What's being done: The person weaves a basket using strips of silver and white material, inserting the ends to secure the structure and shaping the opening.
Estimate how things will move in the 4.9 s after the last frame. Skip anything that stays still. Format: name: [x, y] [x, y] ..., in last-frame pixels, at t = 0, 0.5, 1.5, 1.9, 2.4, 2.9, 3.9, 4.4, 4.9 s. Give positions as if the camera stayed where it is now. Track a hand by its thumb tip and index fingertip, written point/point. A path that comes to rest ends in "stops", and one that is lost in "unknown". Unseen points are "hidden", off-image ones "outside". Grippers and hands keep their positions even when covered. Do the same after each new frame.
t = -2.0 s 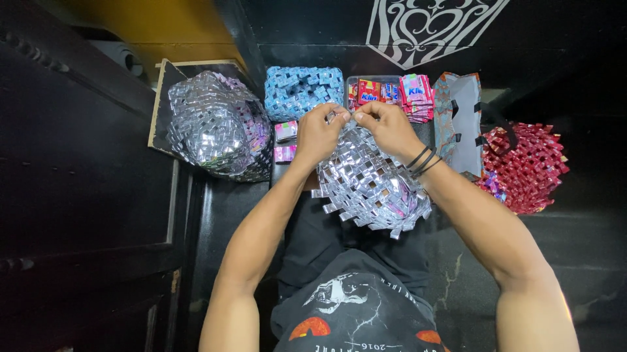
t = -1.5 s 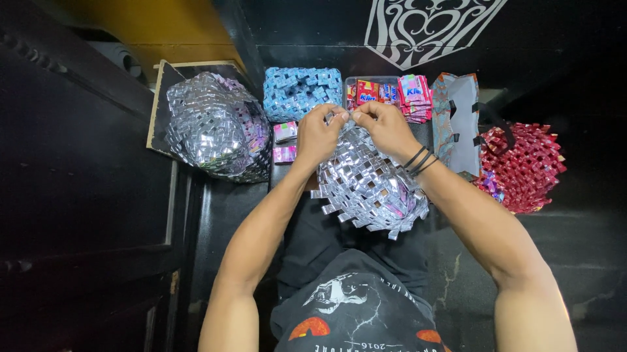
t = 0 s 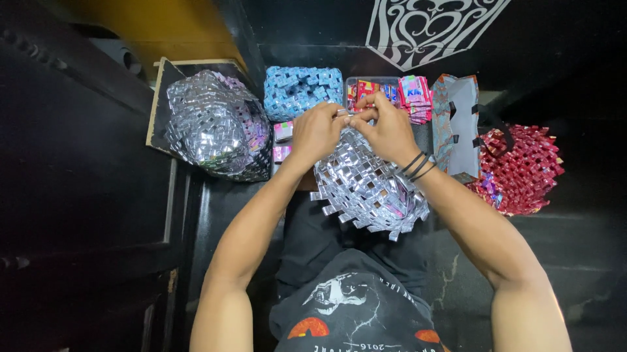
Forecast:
left hand: [345, 119]/[345, 115] [350, 121]/[345, 122] [351, 124]/[348, 114] [345, 125]/[346, 105] [347, 122]/[348, 117] [346, 117]/[349, 115] [348, 120]/[341, 113] [344, 124]/[335, 99] [353, 126]/[351, 123]
right hand: [353, 126]/[359, 107] [352, 129]/[358, 121] [356, 128]/[357, 128] [355, 128]/[355, 128] [354, 127]/[356, 126] [353, 126]/[351, 118] [354, 131]/[356, 127] [353, 133]/[367, 126] [354, 133]/[364, 126]

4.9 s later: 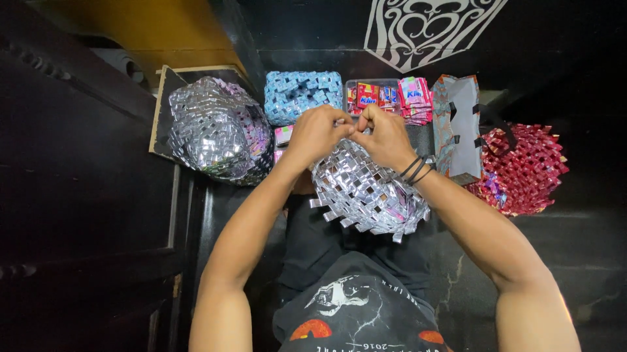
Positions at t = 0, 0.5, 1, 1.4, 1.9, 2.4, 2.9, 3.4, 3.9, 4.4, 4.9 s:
left hand: [351, 130]/[349, 127] [346, 129]/[345, 130] [339, 133]/[340, 112] [352, 136]/[348, 124] [347, 133]/[348, 131] [343, 135]/[345, 119] [343, 141]/[341, 112] [342, 142]/[341, 119] [343, 140]/[343, 124] [343, 143]/[342, 125] [343, 136]/[337, 136]
right hand: [353, 137]/[362, 130] [350, 141]/[361, 130] [351, 139]/[364, 130] [353, 138]/[364, 129] [351, 143]/[365, 133] [351, 142]/[363, 131] [354, 133]/[361, 132] [361, 130]/[366, 132] [368, 131]/[372, 129] [350, 122]/[351, 119] [358, 130]/[361, 122]

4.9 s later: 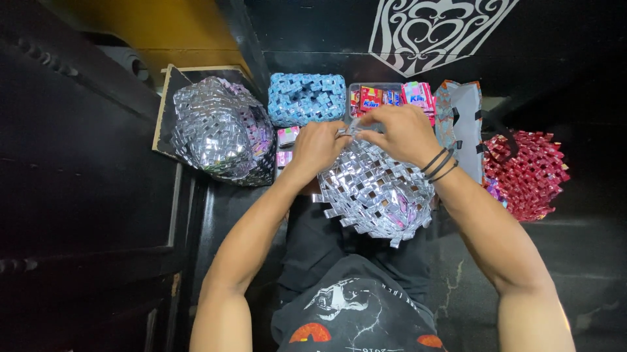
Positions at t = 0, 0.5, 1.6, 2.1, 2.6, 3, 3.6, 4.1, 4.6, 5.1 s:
unfinished silver woven basket: [375, 185] [376, 187] [374, 191] [374, 189] [374, 192] [378, 190] [400, 194] [394, 192] [383, 190] [382, 190]
left hand: [347, 140]/[341, 139] [348, 139]/[343, 141] [354, 134]/[354, 131] [351, 140]/[350, 136] [356, 138]/[357, 133] [348, 147]/[350, 137] [355, 147]/[357, 142] [338, 156]/[332, 156] [330, 165]/[324, 164] [328, 162]/[325, 158]
right hand: [362, 134]/[365, 126] [371, 132]/[377, 129] [365, 135]/[367, 134] [367, 133]/[373, 133] [369, 139]/[372, 136] [390, 154]/[391, 142] [413, 138]/[413, 133] [401, 137]/[404, 121] [386, 149]/[389, 146] [395, 143]/[404, 125]

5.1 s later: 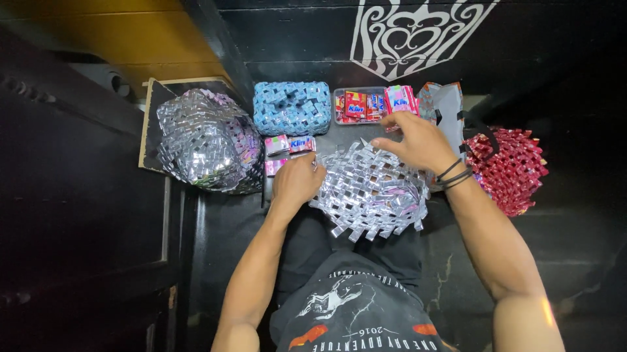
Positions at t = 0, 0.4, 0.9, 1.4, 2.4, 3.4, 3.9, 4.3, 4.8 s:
unfinished silver woven basket: [370, 190] [369, 187] [369, 183] [351, 184] [356, 184] [364, 189] [357, 183] stops
left hand: [317, 167]/[313, 163] [314, 165]/[312, 165] [316, 162]/[312, 163] [302, 170]/[295, 166] [305, 167]/[308, 155] [316, 171]/[319, 157] [305, 167]/[307, 155] [311, 163]/[310, 158] [312, 166]/[313, 162]
right hand: [378, 144]/[385, 127] [388, 137]/[387, 136] [396, 142]/[393, 134] [388, 128]/[390, 126] [405, 142]/[402, 135] [388, 180]/[385, 170] [372, 184]/[379, 179] [337, 146]/[334, 140] [332, 152]/[330, 137]

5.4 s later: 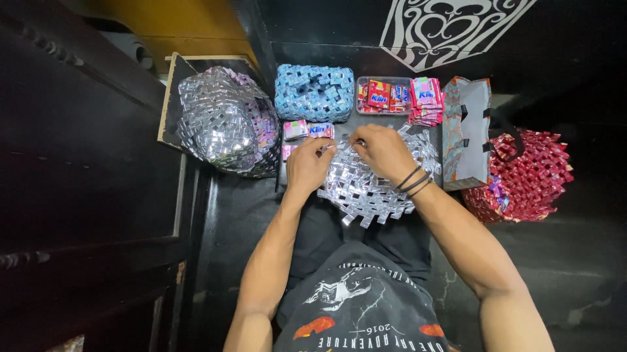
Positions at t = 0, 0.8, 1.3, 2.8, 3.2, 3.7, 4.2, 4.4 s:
left hand: [333, 152]/[334, 148] [335, 152]/[331, 149] [333, 151]/[332, 147] [335, 144]/[333, 145] [332, 141]/[332, 143] [333, 142]/[332, 142] [334, 144]/[332, 144] [334, 138]/[334, 137]
right hand: [356, 149]/[356, 145] [344, 141]/[343, 124] [344, 151]/[343, 149] [348, 143]/[344, 137] [346, 146]/[344, 140] [347, 144]/[343, 131] [347, 137]/[344, 137] [347, 137]/[344, 135]

